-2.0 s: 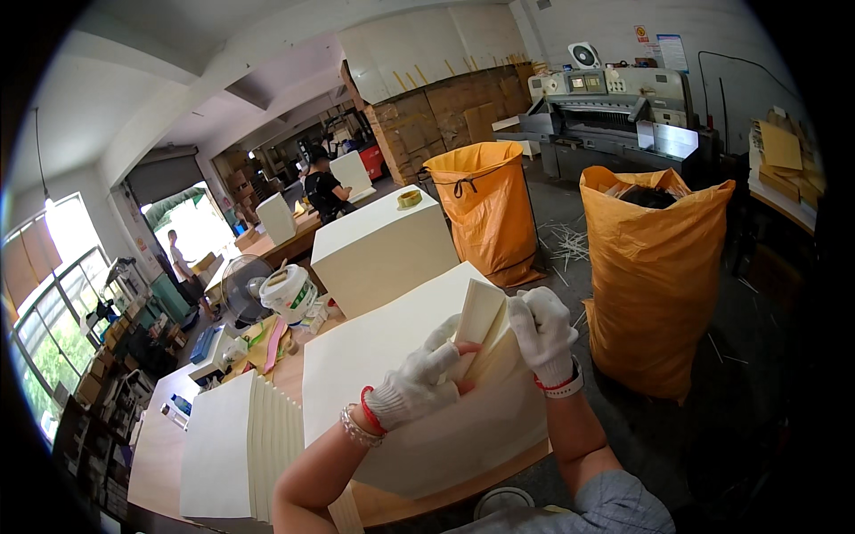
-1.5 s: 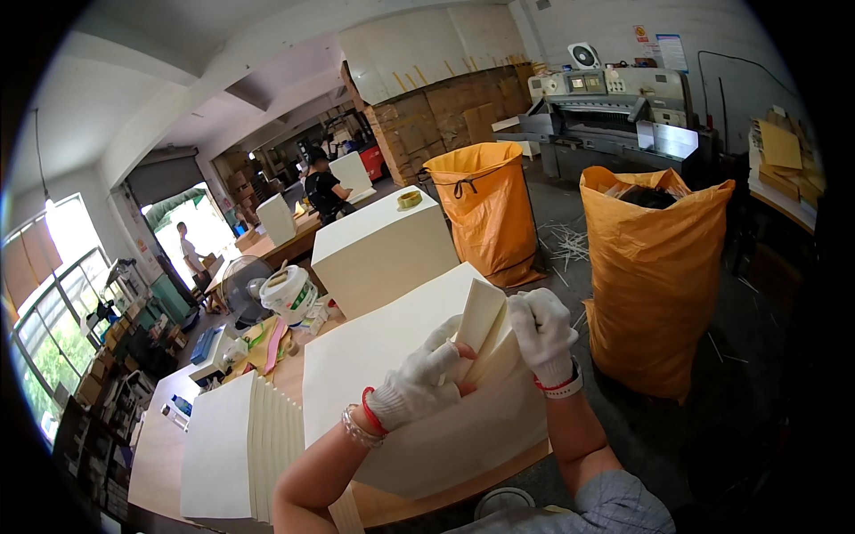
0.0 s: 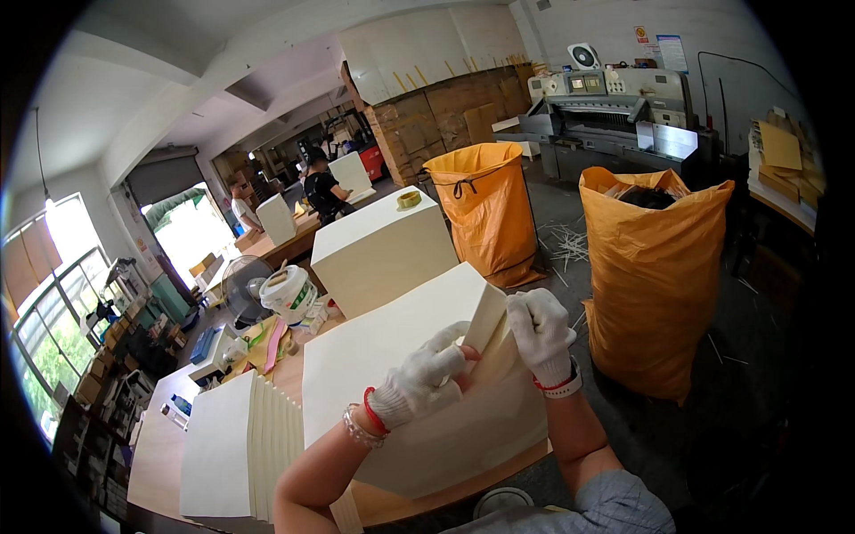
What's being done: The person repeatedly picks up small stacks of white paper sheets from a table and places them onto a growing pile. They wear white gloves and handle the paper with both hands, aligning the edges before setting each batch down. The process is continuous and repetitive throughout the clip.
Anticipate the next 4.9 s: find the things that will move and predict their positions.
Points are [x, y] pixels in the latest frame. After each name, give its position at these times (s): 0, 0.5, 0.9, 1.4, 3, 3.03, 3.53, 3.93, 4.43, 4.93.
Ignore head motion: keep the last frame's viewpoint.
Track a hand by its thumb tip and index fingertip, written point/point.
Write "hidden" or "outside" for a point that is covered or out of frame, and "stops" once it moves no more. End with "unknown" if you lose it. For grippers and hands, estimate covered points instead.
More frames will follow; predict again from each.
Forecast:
left hand: [464, 390]/[469, 364] [460, 380]/[466, 358] [464, 385]/[465, 361] [460, 385]/[463, 369] [462, 387]/[468, 358] [461, 384]/[469, 356] [463, 386]/[466, 363] [456, 390]/[466, 372] [462, 381]/[475, 357] [473, 370]/[480, 346]
right hand: [513, 303]/[516, 311] [515, 306]/[517, 314] [514, 306]/[517, 309] [515, 304]/[516, 312] [515, 306]/[515, 315] [515, 306]/[515, 315] [519, 305]/[518, 316] [519, 304]/[520, 316] [530, 307]/[527, 310] [486, 375]/[477, 355]

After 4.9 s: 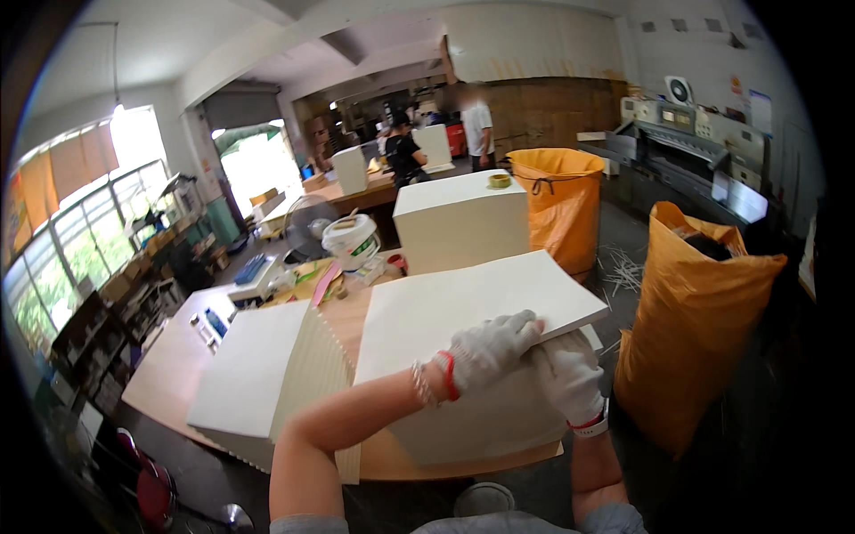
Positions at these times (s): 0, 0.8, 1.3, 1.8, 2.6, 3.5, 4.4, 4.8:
batch of white paper sheets: [461, 310] [283, 259] [271, 215] [256, 347] [248, 365] [239, 359] stops
batch of white paper sheets: hidden [343, 358] [343, 358] [343, 358] [343, 358] [343, 358] [490, 303] [492, 301]
left hand: [527, 345]/[540, 324] [244, 257]/[228, 247] [268, 334]/[218, 302] [239, 361]/[231, 340] [200, 427]/[199, 415] [298, 395]/[296, 379] [508, 358]/[508, 353] [503, 366]/[513, 342]
right hand: [538, 353]/[536, 331] [368, 410]/[367, 389] [315, 388]/[316, 349] [267, 382]/[282, 367] [267, 439]/[278, 422] [566, 329]/[569, 323] [564, 298]/[571, 301] [575, 306]/[575, 289]

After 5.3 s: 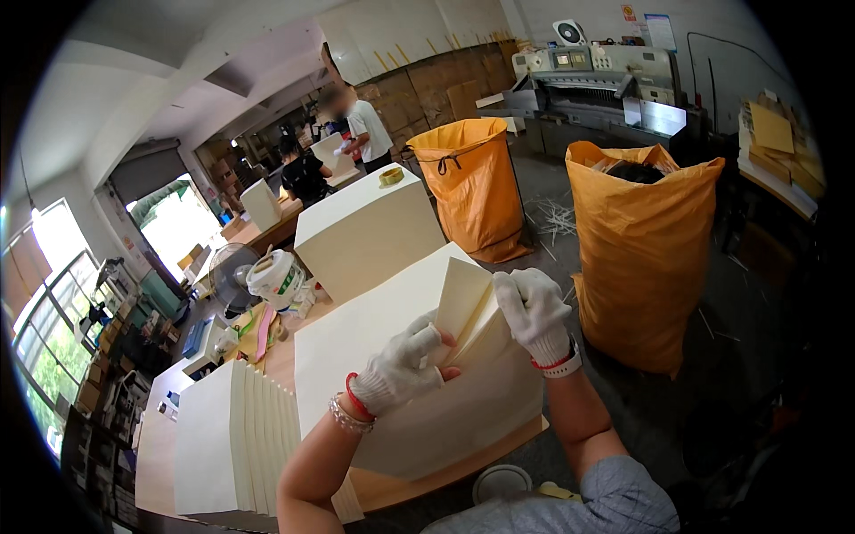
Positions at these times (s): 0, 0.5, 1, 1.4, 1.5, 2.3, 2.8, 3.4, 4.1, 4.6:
left hand: [456, 370]/[455, 337] [453, 373]/[460, 329] [451, 376]/[459, 342] [447, 368]/[457, 341] [450, 375]/[459, 348] [455, 373]/[453, 344] [445, 372]/[453, 354] [448, 375]/[462, 344] [452, 373]/[461, 335] [448, 364]/[455, 343]

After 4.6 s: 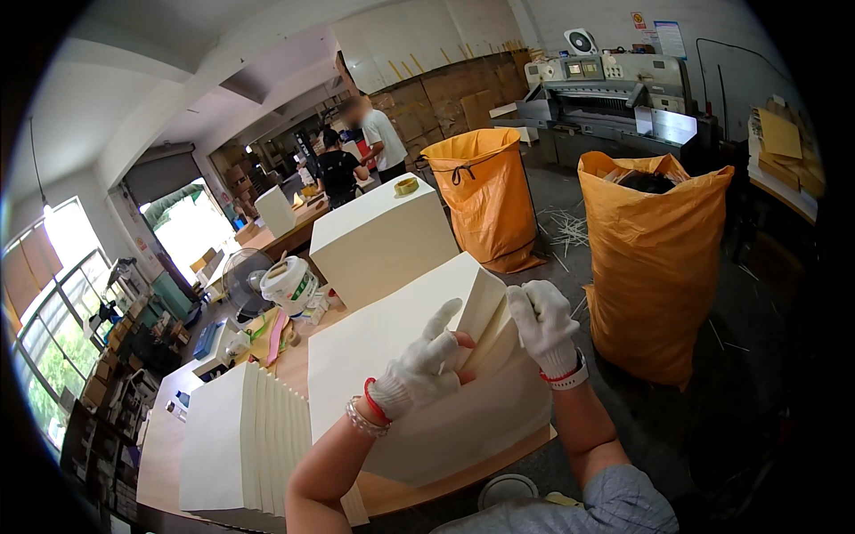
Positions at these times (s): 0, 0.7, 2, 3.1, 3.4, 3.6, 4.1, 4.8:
batch of white paper sheets: [394, 338] [394, 338] [394, 339] [393, 339] [394, 338] [395, 338] [395, 340] [342, 308]
left hand: [459, 370]/[466, 349] [456, 369]/[468, 346] [462, 374]/[470, 349] [459, 375]/[468, 356] [456, 373]/[472, 355] [460, 377]/[468, 357] [458, 374]/[457, 362] [332, 298]/[322, 258]
right hand: [513, 303]/[510, 287] [513, 303]/[510, 292] [516, 299]/[515, 298] [517, 295]/[518, 302] [515, 299]/[517, 301] [515, 298]/[516, 297] [523, 303]/[521, 295] [491, 348]/[487, 332]

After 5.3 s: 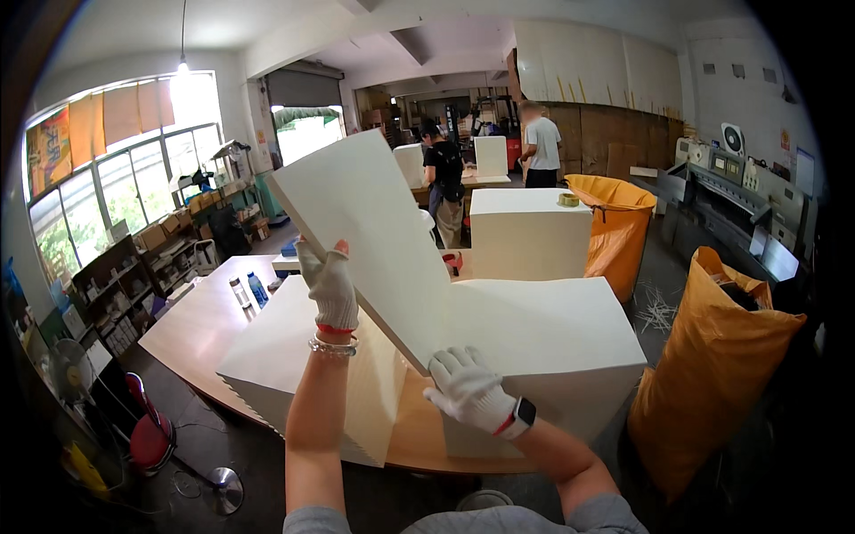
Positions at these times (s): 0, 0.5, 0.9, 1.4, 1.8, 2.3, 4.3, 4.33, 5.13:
batch of white paper sheets: [377, 247] [342, 234] [359, 209] [299, 325] [295, 324] [298, 324] [331, 316] stops
batch of white paper sheets: [537, 322] [537, 322] [537, 322] [537, 322] [537, 322] [537, 322] [519, 320] stops
left hand: [340, 239]/[318, 223] [332, 219]/[309, 199] [442, 248]/[415, 182] [236, 361]/[237, 351] [234, 375]/[232, 366] [230, 376]/[231, 367] [572, 367]/[585, 339] [571, 368]/[585, 342] [577, 361]/[593, 341]
right hand: [431, 393]/[435, 368] [428, 398]/[438, 360] [409, 336]/[386, 324] [325, 370]/[349, 343] [320, 401]/[336, 365] [323, 402]/[335, 369] [631, 324]/[635, 309] stops

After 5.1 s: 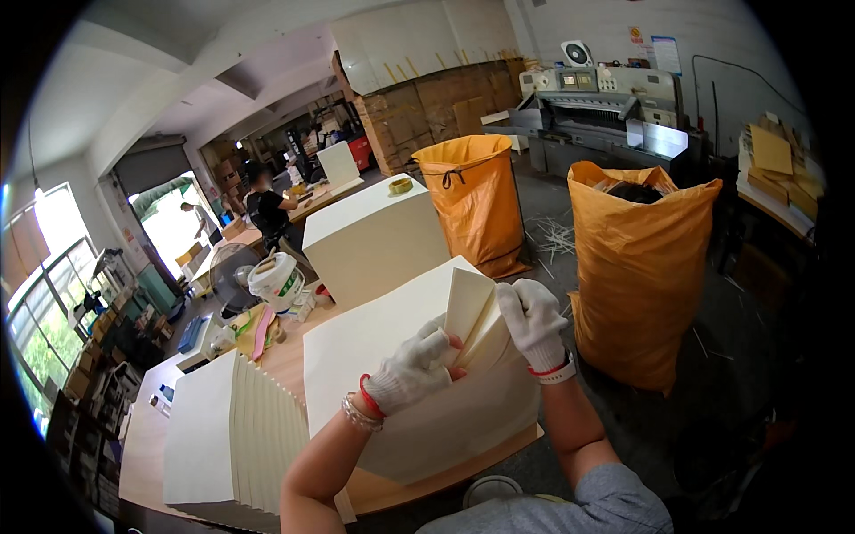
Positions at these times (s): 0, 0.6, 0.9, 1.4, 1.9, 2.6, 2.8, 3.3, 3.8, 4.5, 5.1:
right hand: [506, 302]/[499, 284] [506, 302]/[500, 284] [504, 304]/[498, 284] [505, 305]/[500, 289] [506, 303]/[501, 286] [506, 303]/[502, 288] [504, 301]/[499, 288] [506, 300]/[502, 289] [505, 298]/[503, 291] [505, 296]/[509, 304] [506, 292]/[509, 300]

